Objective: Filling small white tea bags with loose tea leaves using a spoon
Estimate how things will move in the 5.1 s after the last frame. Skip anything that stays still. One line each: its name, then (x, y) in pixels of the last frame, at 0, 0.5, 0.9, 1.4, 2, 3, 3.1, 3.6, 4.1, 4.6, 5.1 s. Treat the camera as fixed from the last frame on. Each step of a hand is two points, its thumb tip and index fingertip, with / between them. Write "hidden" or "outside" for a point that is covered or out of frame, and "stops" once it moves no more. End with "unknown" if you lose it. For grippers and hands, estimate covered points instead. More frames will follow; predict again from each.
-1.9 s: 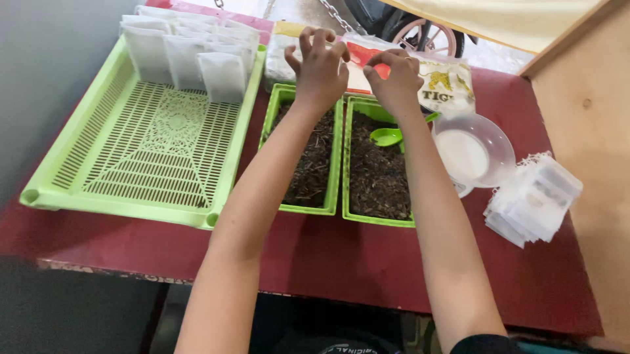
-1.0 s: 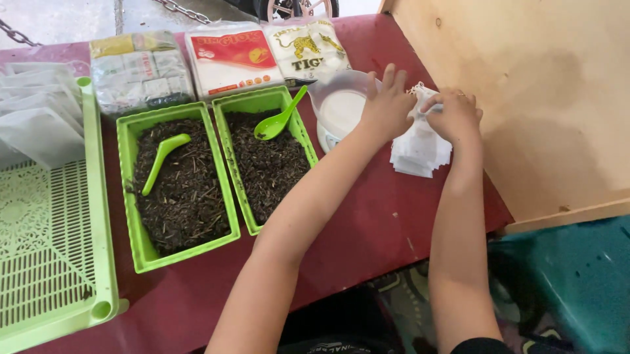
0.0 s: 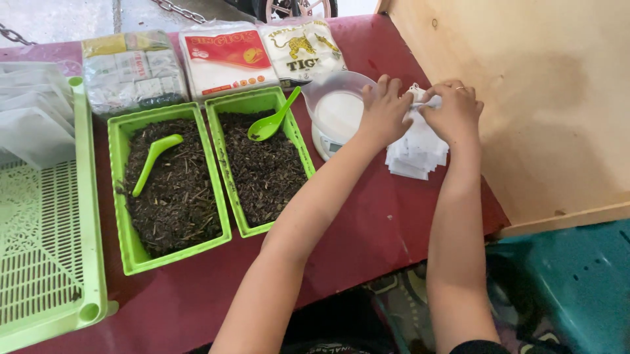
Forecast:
small white tea bag: (420, 118) (355, 84) (257, 99) (181, 128) (181, 124) (186, 140) (187, 140) (183, 116) (170, 124) (166, 119) (175, 120)
left hand: (409, 123)/(408, 102) (347, 61)/(340, 62) (253, 86)/(245, 82) (181, 111)/(176, 111) (204, 116)/(189, 113) (193, 114)/(195, 123) (193, 113)/(194, 123) (170, 105)/(163, 104) (190, 109)/(169, 118) (224, 142)/(197, 127) (233, 146)/(201, 95)
right hand: (422, 108)/(424, 103) (364, 67)/(362, 62) (270, 75)/(270, 69) (209, 103)/(209, 98) (203, 110)/(208, 104) (215, 109)/(205, 107) (214, 109)/(206, 107) (221, 93)/(219, 92) (219, 94)/(222, 92) (206, 99)/(207, 93) (216, 106)/(221, 95)

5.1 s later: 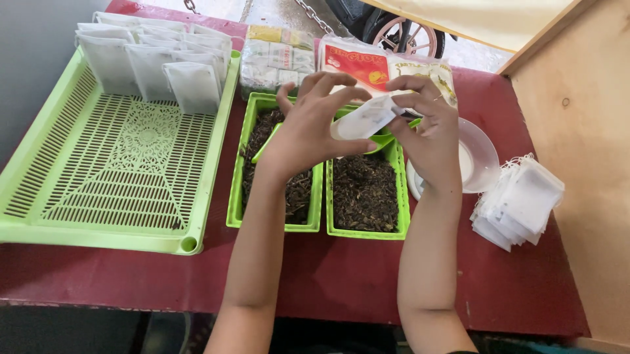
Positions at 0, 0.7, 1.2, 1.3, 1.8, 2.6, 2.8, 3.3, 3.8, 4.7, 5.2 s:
small white tea bag: (364, 118) (340, 113) (341, 115) (342, 116) (343, 118) stops
green plastic spoon: (387, 139) (385, 138) (385, 139) (384, 137) (372, 136) (372, 138) (383, 147) (390, 163) (385, 161) (364, 127) (374, 129)
left hand: (376, 153)/(368, 102) (319, 131)/(325, 106) (320, 131)/(328, 110) (321, 130)/(328, 109) (323, 130)/(329, 110) (327, 131)/(331, 113) (326, 131)/(329, 113) (327, 136)/(330, 115) (331, 135)/(330, 117) (331, 135)/(329, 119) (324, 136)/(326, 118)
right hand: (384, 116)/(387, 108) (408, 125)/(412, 113) (408, 133)/(410, 128) (409, 134)/(411, 129) (385, 133)/(382, 126) (385, 133)/(385, 128) (400, 140)/(396, 134) (407, 151)/(402, 147) (395, 149)/(395, 144) (377, 124)/(376, 118) (371, 131)/(368, 122)

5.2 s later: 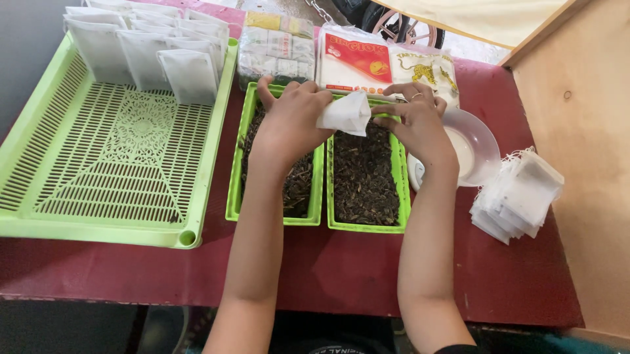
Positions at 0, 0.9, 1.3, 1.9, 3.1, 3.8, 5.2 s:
small white tea bag: (345, 114) (344, 114) (340, 115) (348, 120) (342, 109) (340, 106) (377, 110)
green plastic spoon: (379, 121) (397, 124) (412, 112) (415, 101) (394, 91) (393, 127) (374, 146)
left hand: (327, 127)/(328, 110) (327, 127)/(326, 109) (322, 132)/(318, 116) (342, 146)/(327, 127) (340, 132)/(327, 121) (337, 131)/(323, 107) (356, 120)/(355, 104)
right hand: (374, 123)/(371, 114) (417, 106)/(417, 107) (444, 91)/(444, 95) (450, 77)/(444, 84) (425, 104)/(419, 93) (408, 116)/(408, 113) (404, 107)/(398, 109)

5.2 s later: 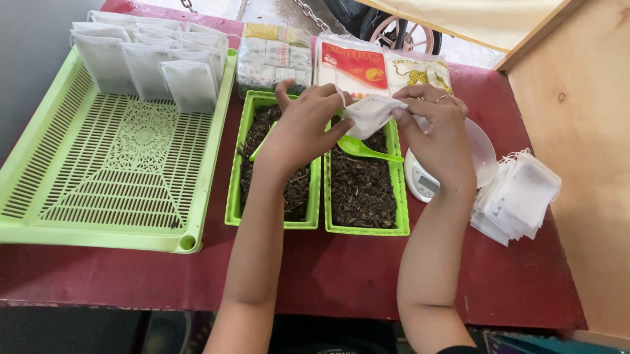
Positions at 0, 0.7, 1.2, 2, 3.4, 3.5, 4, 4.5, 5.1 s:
small white tea bag: (370, 115) (374, 110) (376, 104) (380, 90) (391, 89) (388, 85) (391, 88) (391, 90) (385, 90)
left hand: (350, 125)/(349, 110) (346, 117)/(341, 110) (360, 129)/(352, 116) (370, 128)/(363, 119) (359, 119)/(360, 106) (355, 115)/(353, 111) (350, 117)/(347, 116) (365, 124)/(363, 118) (360, 128)/(353, 113)
right hand: (396, 112)/(390, 114) (400, 101)/(404, 106) (395, 110)/(394, 97) (383, 120)/(390, 120) (389, 107)/(390, 108) (382, 105)/(387, 110) (368, 118)/(382, 123) (373, 122)/(386, 122) (371, 122)/(383, 127)

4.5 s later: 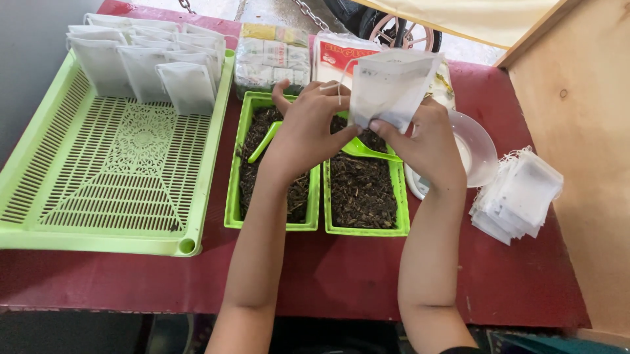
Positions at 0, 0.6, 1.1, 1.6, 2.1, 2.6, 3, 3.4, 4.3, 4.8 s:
small white tea bag: (389, 90) (383, 90) (377, 114) (376, 116) (361, 119) (361, 119) (358, 129) (358, 134) (354, 116) (353, 118)
left hand: (362, 125)/(361, 119) (358, 129)/(351, 114) (361, 139)/(351, 117) (378, 113)/(349, 103) (360, 106)/(355, 104) (353, 104)/(348, 105) (358, 112)/(360, 106) (358, 115)/(354, 112) (339, 141)/(331, 121) (331, 137)/(327, 120)
right hand: (371, 123)/(384, 123) (368, 123)/(381, 128) (386, 110)/(391, 111) (371, 107)/(390, 122) (388, 110)/(373, 96) (383, 108)/(392, 108) (370, 121)/(387, 118) (374, 118)/(376, 113) (388, 134)/(388, 99) (386, 165)/(387, 151)

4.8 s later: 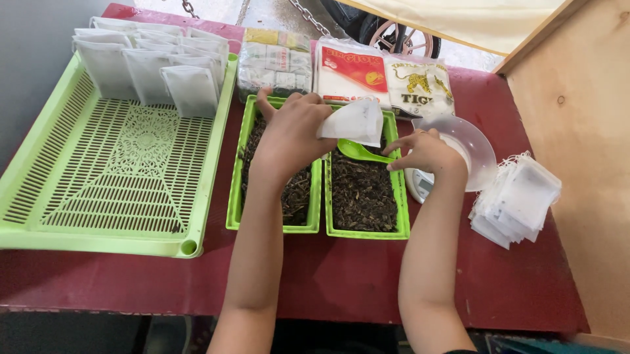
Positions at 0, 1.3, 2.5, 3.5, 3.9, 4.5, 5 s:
small white tea bag: (354, 122) (355, 126) (353, 128) (352, 121) (345, 114) (342, 113) (353, 106)
green plastic spoon: (368, 154) (371, 150) (395, 126) (403, 106) (420, 89) (379, 147) (373, 151)
left hand: (333, 141)/(329, 124) (332, 142)/(330, 123) (331, 143)/(328, 127) (350, 149)/(334, 143) (344, 141)/(328, 139) (337, 140)/(318, 130) (353, 135)/(336, 124)
right hand: (386, 169)/(388, 155) (382, 145)/(381, 139) (407, 113)/(410, 115) (426, 108)/(423, 99) (464, 92)/(456, 89) (396, 134)/(404, 142) (365, 132)/(369, 119)

